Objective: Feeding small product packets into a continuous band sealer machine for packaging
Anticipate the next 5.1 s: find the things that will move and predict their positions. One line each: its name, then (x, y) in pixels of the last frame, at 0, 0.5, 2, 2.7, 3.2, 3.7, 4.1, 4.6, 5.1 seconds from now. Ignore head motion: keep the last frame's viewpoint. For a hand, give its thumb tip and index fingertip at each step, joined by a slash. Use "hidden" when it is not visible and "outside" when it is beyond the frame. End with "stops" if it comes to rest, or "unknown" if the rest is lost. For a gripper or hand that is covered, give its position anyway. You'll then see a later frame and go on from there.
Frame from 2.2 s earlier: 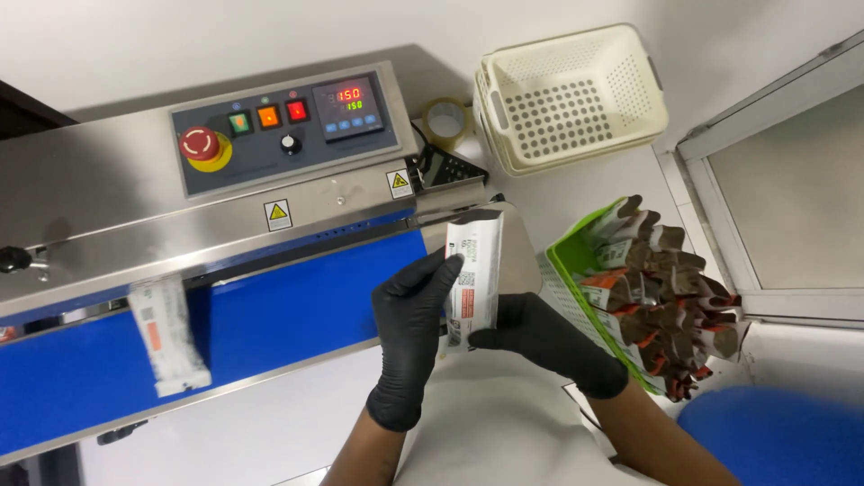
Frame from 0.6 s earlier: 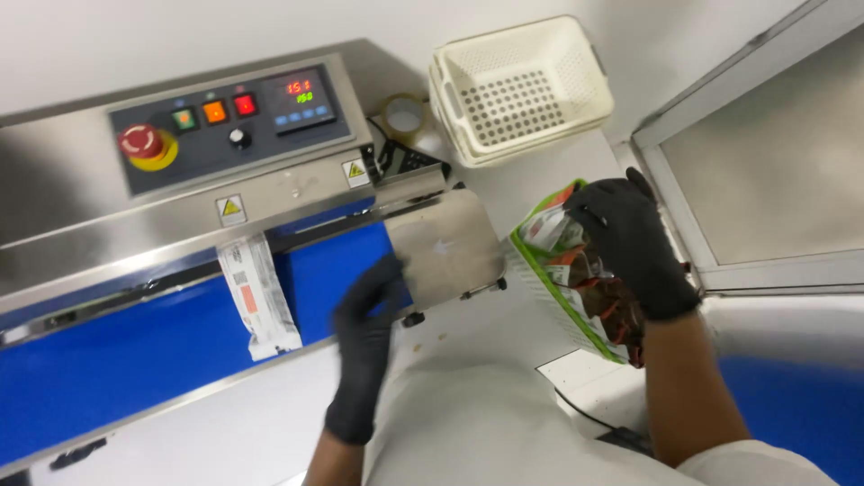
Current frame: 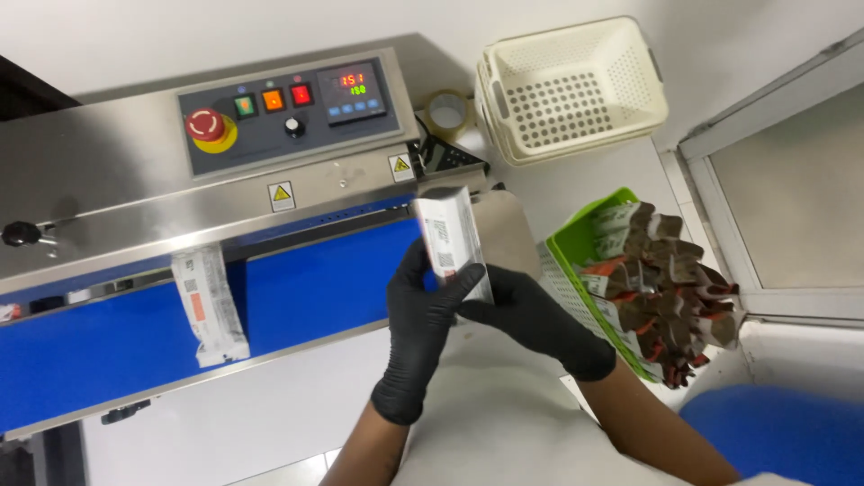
white and orange product packet: (452, 247) (451, 229) (78, 181) (78, 181) (78, 181) (78, 181) hidden hidden hidden
white and orange product packet: hidden (602, 195) (528, 325) (460, 248) (428, 203) (407, 218) (402, 223) (123, 296) (123, 296)
white and orange product packet: hidden hidden hidden hidden (605, 203) (605, 203) (605, 203) (609, 215) (615, 233)
left hand: (480, 261)/(446, 237) (457, 215)/(452, 219) (539, 334)/(520, 266) (468, 237)/(460, 235) (432, 203)/(432, 212) (412, 214)/(410, 222) (396, 207)/(398, 215) (283, 278)/(288, 273) (458, 306)/(430, 253)
right hand: (453, 313)/(452, 277) (465, 223)/(468, 210) (568, 302)/(549, 296) (474, 278)/(478, 248) (462, 208)/(467, 206) (441, 216)/(446, 213) (427, 208)/(435, 204) (545, 202)/(547, 187) (626, 228)/(609, 222)

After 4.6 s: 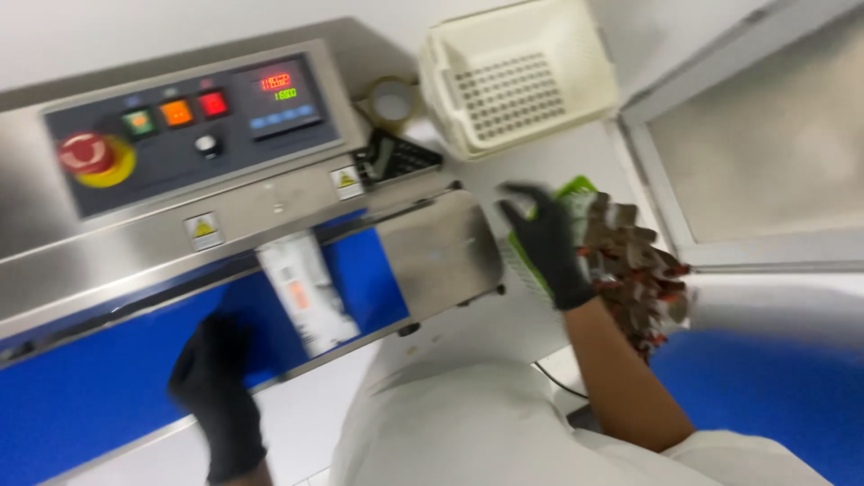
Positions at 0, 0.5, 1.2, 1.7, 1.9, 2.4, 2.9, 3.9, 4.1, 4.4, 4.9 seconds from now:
white and orange product packet: (573, 224) (584, 254) (437, 315) (411, 255) (393, 243) (372, 253) (361, 257) outside stops
white and orange product packet: hidden hidden (569, 207) (569, 207) (569, 207) (569, 207) (569, 207) (479, 297) (455, 287) (438, 288) (411, 251)
left hand: (224, 325)/(230, 317) (426, 341)/(391, 289) (421, 266)/(403, 259) (401, 228)/(394, 231) (378, 218)/(375, 224) (359, 225)/(356, 235) (342, 225)/(344, 228) (521, 342)/(489, 275) (508, 330)/(469, 291) (440, 268)/(427, 274) (387, 209)/(388, 221)
right hand: (504, 207)/(506, 191) (591, 240)/(574, 235) (433, 349)/(430, 324) (431, 223)/(433, 215) (410, 207)/(415, 206) (390, 220)/(399, 221) (376, 213)/(385, 211) (527, 321)/(526, 293) (477, 372)/(469, 301) (443, 347)/(442, 328) (410, 212)/(417, 209)

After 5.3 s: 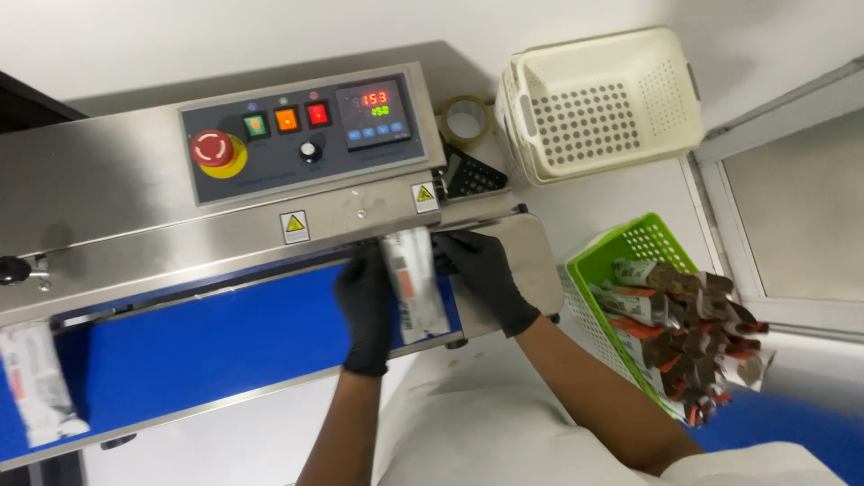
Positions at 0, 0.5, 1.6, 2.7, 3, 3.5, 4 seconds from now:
white and orange product packet: (416, 283) (358, 312) (155, 409) (155, 409) hidden hidden hidden
white and orange product packet: hidden (651, 328) (511, 340) (507, 347) (496, 320) (475, 274) (414, 284)
left hand: (379, 243)/(380, 248) (350, 348)/(352, 337) (572, 363)/(547, 331) (519, 332)/(494, 307) (488, 296)/(476, 288) (462, 241)/(464, 252) (370, 250)/(375, 261)
right hand: (440, 240)/(443, 235) (647, 326)/(650, 309) (504, 392)/(511, 352) (496, 372)/(495, 349) (512, 300)/(515, 283) (488, 244)/(492, 240) (447, 238)/(451, 232)

